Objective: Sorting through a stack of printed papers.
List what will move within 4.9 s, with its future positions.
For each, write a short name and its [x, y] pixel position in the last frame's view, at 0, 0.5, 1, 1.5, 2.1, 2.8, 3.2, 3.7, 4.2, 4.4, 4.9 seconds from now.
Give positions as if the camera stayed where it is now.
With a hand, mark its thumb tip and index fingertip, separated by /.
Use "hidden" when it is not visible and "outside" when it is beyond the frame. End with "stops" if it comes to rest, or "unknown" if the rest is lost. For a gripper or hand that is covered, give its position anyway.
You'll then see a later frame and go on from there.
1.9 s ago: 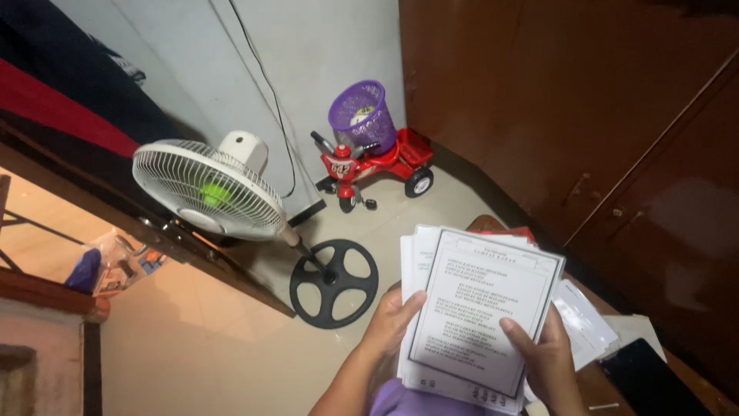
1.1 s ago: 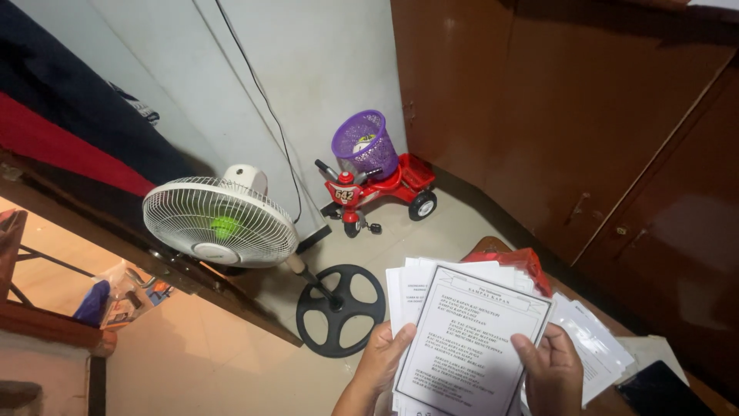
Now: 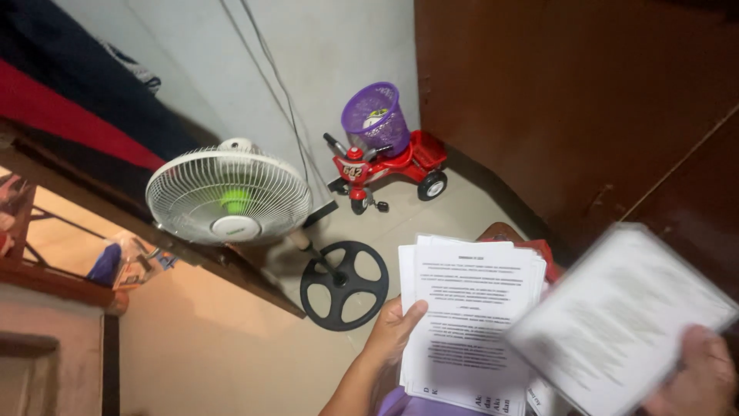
stack of printed papers: [470, 326] [468, 328] [479, 329] [464, 326] [477, 331] [484, 341] [475, 345] [479, 340] stops
lyric sheet with black border: [621, 324] [549, 345] [504, 349] [595, 325] [621, 349] [674, 300] [542, 308] hidden hidden hidden hidden
left hand: [423, 303]/[436, 298] [432, 307]/[441, 300] [432, 313]/[437, 302] [417, 297]/[437, 294] [433, 310]/[444, 303] [440, 323]/[448, 316] [438, 319]/[448, 315] [440, 312]/[452, 306] [440, 319]/[433, 281] stops
right hand: [684, 323]/[672, 310] [613, 320]/[598, 317] [545, 335]/[549, 315] [620, 334]/[664, 290] [657, 349]/[641, 319] [738, 336]/[732, 292] [570, 311]/[595, 283] [559, 327]/[551, 300] [516, 338]/[522, 320] [509, 343]/[520, 317] [507, 350]/[524, 320]

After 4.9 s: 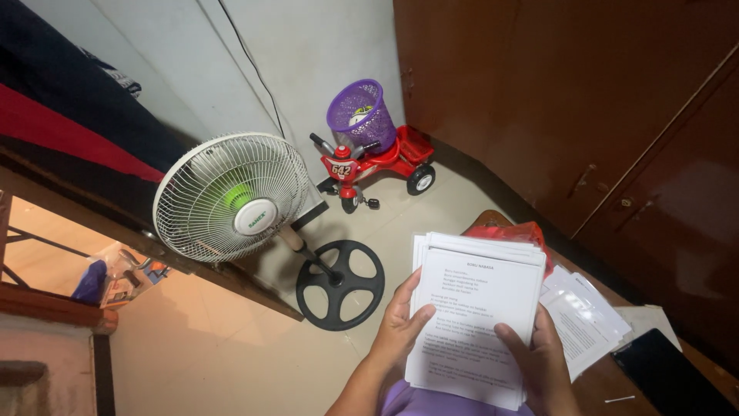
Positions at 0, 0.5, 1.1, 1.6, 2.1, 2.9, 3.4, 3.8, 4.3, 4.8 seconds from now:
stack of printed papers: [475, 320] [474, 318] [475, 317] [475, 319] [475, 319] [472, 315] [472, 315] [473, 314] [494, 302] [519, 289]
left hand: [433, 308]/[423, 271] [435, 310]/[421, 271] [437, 314]/[419, 267] [438, 313]/[402, 262] [439, 314]/[405, 261] [435, 310]/[405, 261] [435, 311]/[405, 261] [434, 310]/[404, 261] [433, 305]/[400, 242] [444, 298]/[415, 235]
right hand: [499, 327]/[513, 296] [498, 330]/[512, 299] [500, 333]/[518, 297] [498, 331]/[516, 297] [497, 332]/[514, 297] [496, 325]/[512, 296] [497, 325]/[511, 296] [496, 323]/[512, 292] [532, 309]/[562, 272] [568, 291]/[592, 242]

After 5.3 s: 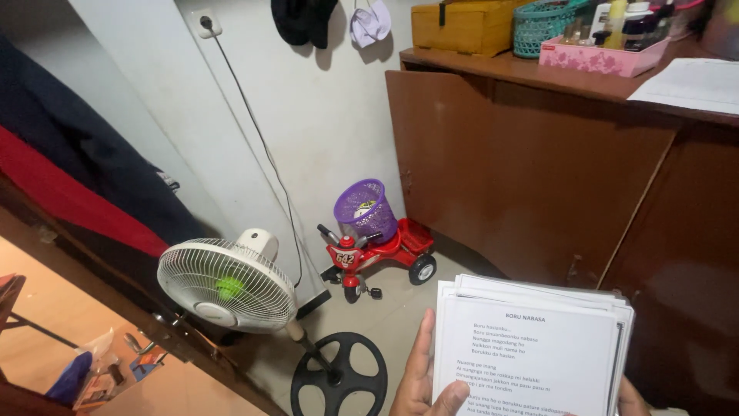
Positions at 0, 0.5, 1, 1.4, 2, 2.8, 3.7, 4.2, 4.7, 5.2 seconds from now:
stack of printed papers: [528, 379] [520, 378] [526, 375] [525, 376] [524, 376] [523, 375] outside outside outside outside
left hand: [461, 371]/[430, 315] [462, 371]/[431, 313] [466, 367]/[435, 309] [467, 367]/[435, 309] [469, 365]/[438, 309] [470, 367]/[437, 309] [434, 396]/[422, 344] [437, 409]/[445, 355] [429, 379]/[446, 351] outside
right hand: [585, 390]/[598, 344] [561, 400]/[577, 353] [567, 404]/[582, 346] [565, 398]/[585, 352] [566, 396]/[588, 351] [565, 394]/[587, 350] outside/[559, 393] [540, 395]/[548, 355] [517, 391]/[516, 362] outside

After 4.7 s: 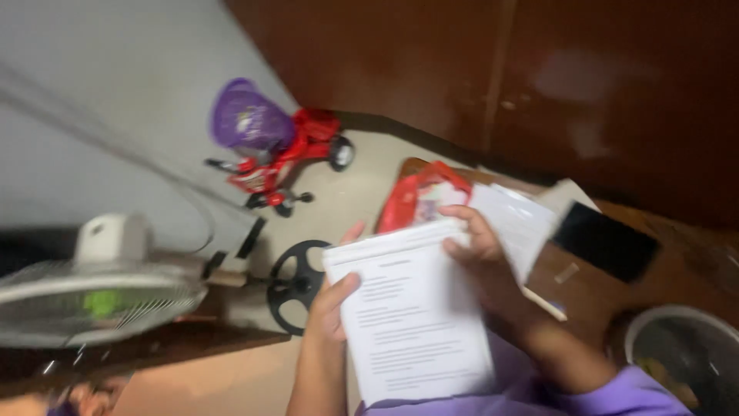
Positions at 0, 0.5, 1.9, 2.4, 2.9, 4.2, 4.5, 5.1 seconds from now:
stack of printed papers: [411, 317] [419, 292] [366, 284] [371, 283] [388, 272] [389, 277] [390, 279] [382, 273]
left hand: [356, 275]/[371, 236] [401, 350]/[399, 321] [361, 350]/[361, 313] [364, 348]/[367, 314] [376, 350]/[373, 313] [375, 348]/[373, 309] [372, 351]/[373, 310] [367, 338]/[362, 305]
right hand: [445, 244]/[441, 214] [464, 344]/[470, 293] unknown

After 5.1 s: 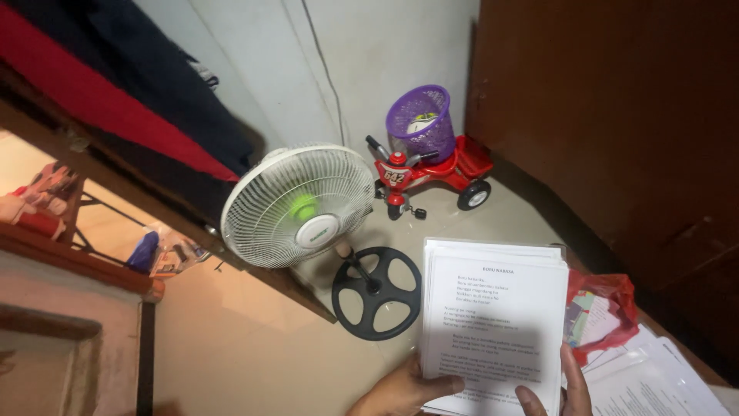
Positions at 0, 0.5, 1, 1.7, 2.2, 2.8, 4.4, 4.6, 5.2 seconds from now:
stack of printed papers: [493, 332] [508, 348] outside outside outside outside hidden hidden hidden
small batch of printed sheets: [641, 384] [641, 384] [641, 384] [641, 384] [641, 384] [641, 384] [641, 384] [641, 384] [644, 401]
left hand: [459, 384]/[458, 348] outside/[487, 366] outside outside outside outside unknown
right hand: [525, 383]/[566, 345] [549, 394]/[579, 347] outside outside outside outside outside/[631, 408] outside/[633, 409] outside

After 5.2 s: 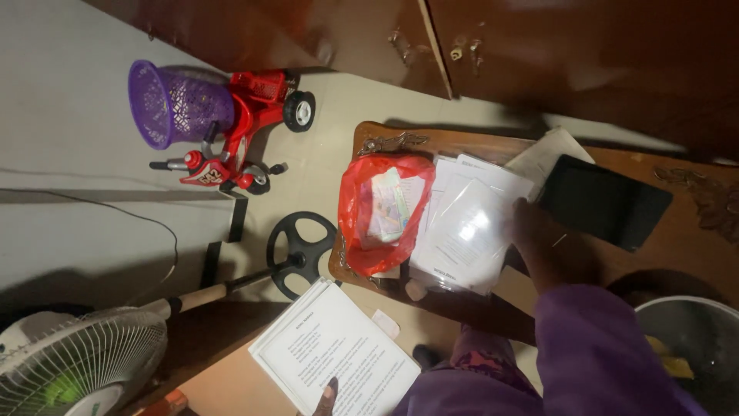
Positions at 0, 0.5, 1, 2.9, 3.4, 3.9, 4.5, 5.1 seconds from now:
stack of printed papers: hidden [344, 347] [301, 372] [320, 408] [342, 403] [353, 402] [346, 404] [361, 398]
small batch of printed sheets: [471, 225] [485, 243] [484, 223] hidden hidden outside outside outside
right hand: [495, 225]/[514, 210] [539, 241]/[540, 229] [550, 196]/[550, 179] unknown

